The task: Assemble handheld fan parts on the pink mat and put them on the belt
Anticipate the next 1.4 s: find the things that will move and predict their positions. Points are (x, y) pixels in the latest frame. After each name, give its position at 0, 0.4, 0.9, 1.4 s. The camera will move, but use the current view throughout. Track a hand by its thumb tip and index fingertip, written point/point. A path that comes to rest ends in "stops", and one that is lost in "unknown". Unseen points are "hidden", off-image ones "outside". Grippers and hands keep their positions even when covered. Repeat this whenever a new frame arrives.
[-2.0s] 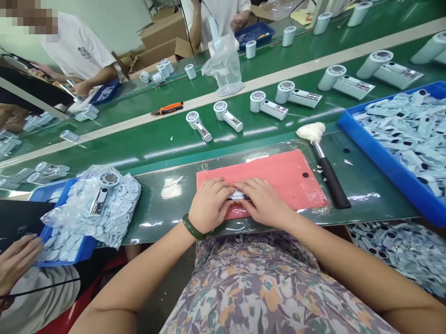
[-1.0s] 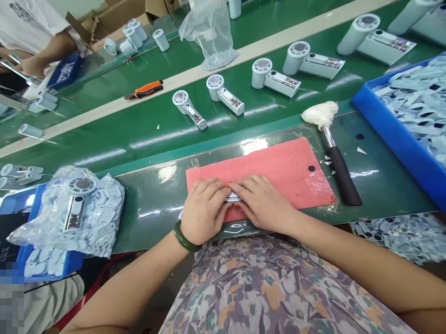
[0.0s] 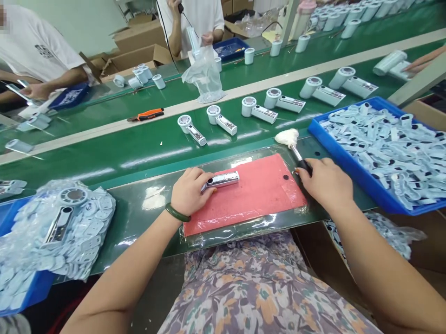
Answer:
mallet with white wrapped head and black handle: (298, 156) (257, 181) (256, 175) (252, 175)
right hand: (299, 165)/(306, 161) (273, 199)/(260, 183) (261, 204)/(249, 181) (265, 196)/(253, 168)

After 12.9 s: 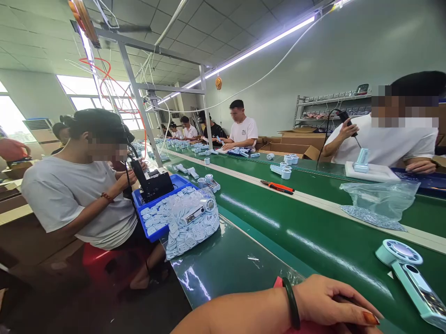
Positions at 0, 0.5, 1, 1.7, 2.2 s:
left hand: (380, 325)/(378, 313) (379, 324)/(382, 314) (379, 322)/(382, 317) outside/(379, 319) outside/(320, 328)

